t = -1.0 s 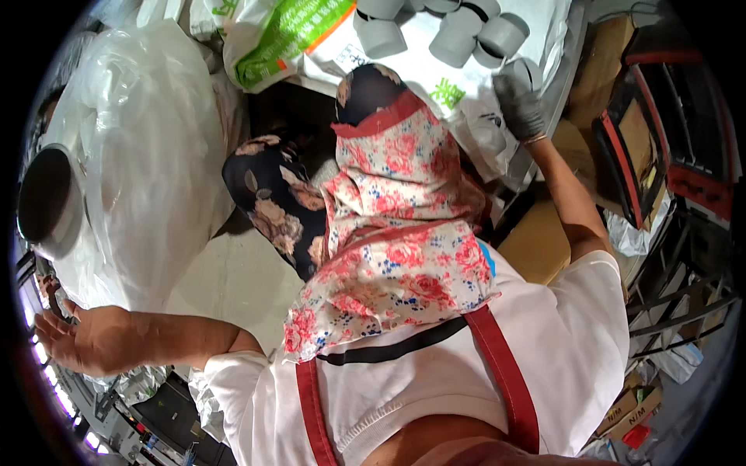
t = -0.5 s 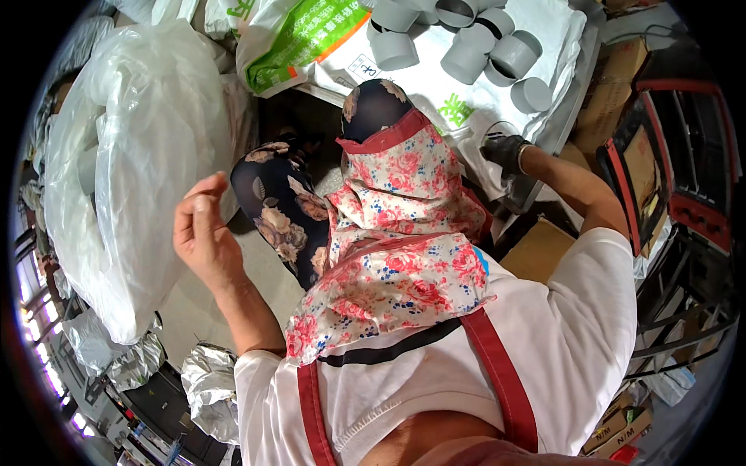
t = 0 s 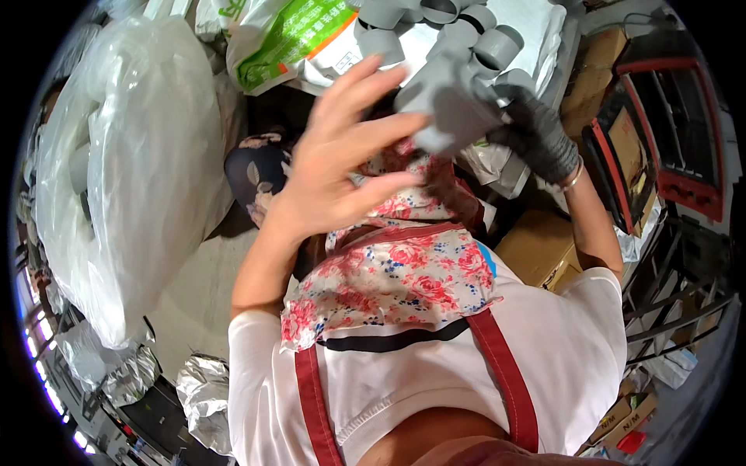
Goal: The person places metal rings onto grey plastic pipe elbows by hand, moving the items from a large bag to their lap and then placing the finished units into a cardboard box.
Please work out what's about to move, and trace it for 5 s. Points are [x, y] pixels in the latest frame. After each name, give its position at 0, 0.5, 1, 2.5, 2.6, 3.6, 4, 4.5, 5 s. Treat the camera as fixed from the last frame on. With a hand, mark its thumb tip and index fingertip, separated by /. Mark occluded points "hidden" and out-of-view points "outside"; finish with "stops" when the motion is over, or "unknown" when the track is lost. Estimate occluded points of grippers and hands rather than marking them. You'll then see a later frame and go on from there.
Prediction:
grey plastic cup: [448, 105] [396, 205] [392, 197] hidden hidden hidden hidden hidden hidden
thin metal ring: [490, 96] [396, 178] [393, 183] hidden hidden hidden hidden hidden hidden
left hand: [404, 170]/[410, 124] [379, 205]/[383, 190] [364, 181]/[378, 163] [374, 122]/[370, 125] [405, 128]/[399, 131] [432, 131]/[432, 124] [435, 131]/[435, 127] [446, 134]/[441, 127] [455, 152]/[441, 141]
right hand: [494, 135]/[489, 114] [436, 187]/[422, 177] [441, 199]/[428, 188] [617, 137]/[615, 133] [625, 136]/[621, 133] [663, 92]/[665, 93] [665, 97]/[670, 103] [690, 172]/[696, 168] [549, 292]/[551, 292]

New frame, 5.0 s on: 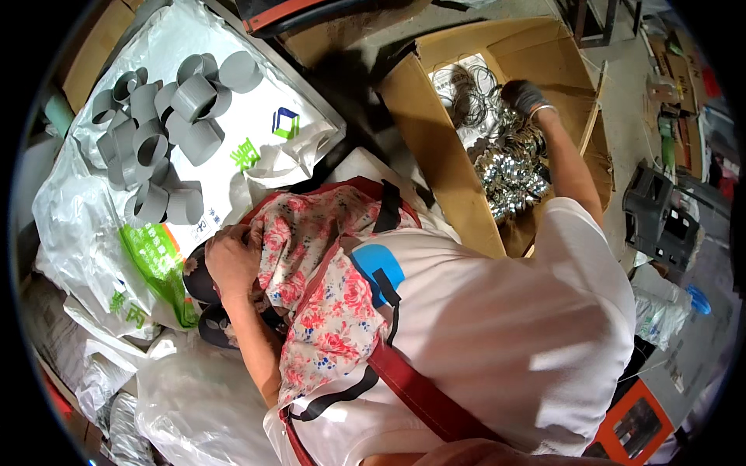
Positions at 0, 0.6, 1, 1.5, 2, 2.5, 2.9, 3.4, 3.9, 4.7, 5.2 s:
bunch of metal rings: [469, 96] [452, 96] [445, 103] [496, 5] hidden hidden hidden hidden hidden hidden hidden
bunch of metal rings: hidden hidden hidden hidden hidden hidden hidden hidden hidden [131, 194] [116, 270]
left hand: [256, 225]/[246, 231] [253, 228]/[245, 236] [250, 229]/[243, 235] [247, 236]/[241, 243] [247, 240]/[243, 247] [245, 233]/[241, 242] [245, 236]/[241, 245] [249, 231]/[248, 241] [172, 418]/[159, 437] [192, 356]/[181, 359] [174, 361]/[161, 362]
right hand: [507, 97]/[509, 93] [446, 118]/[451, 111] [458, 114]/[462, 112] [531, 5]/outside unknown

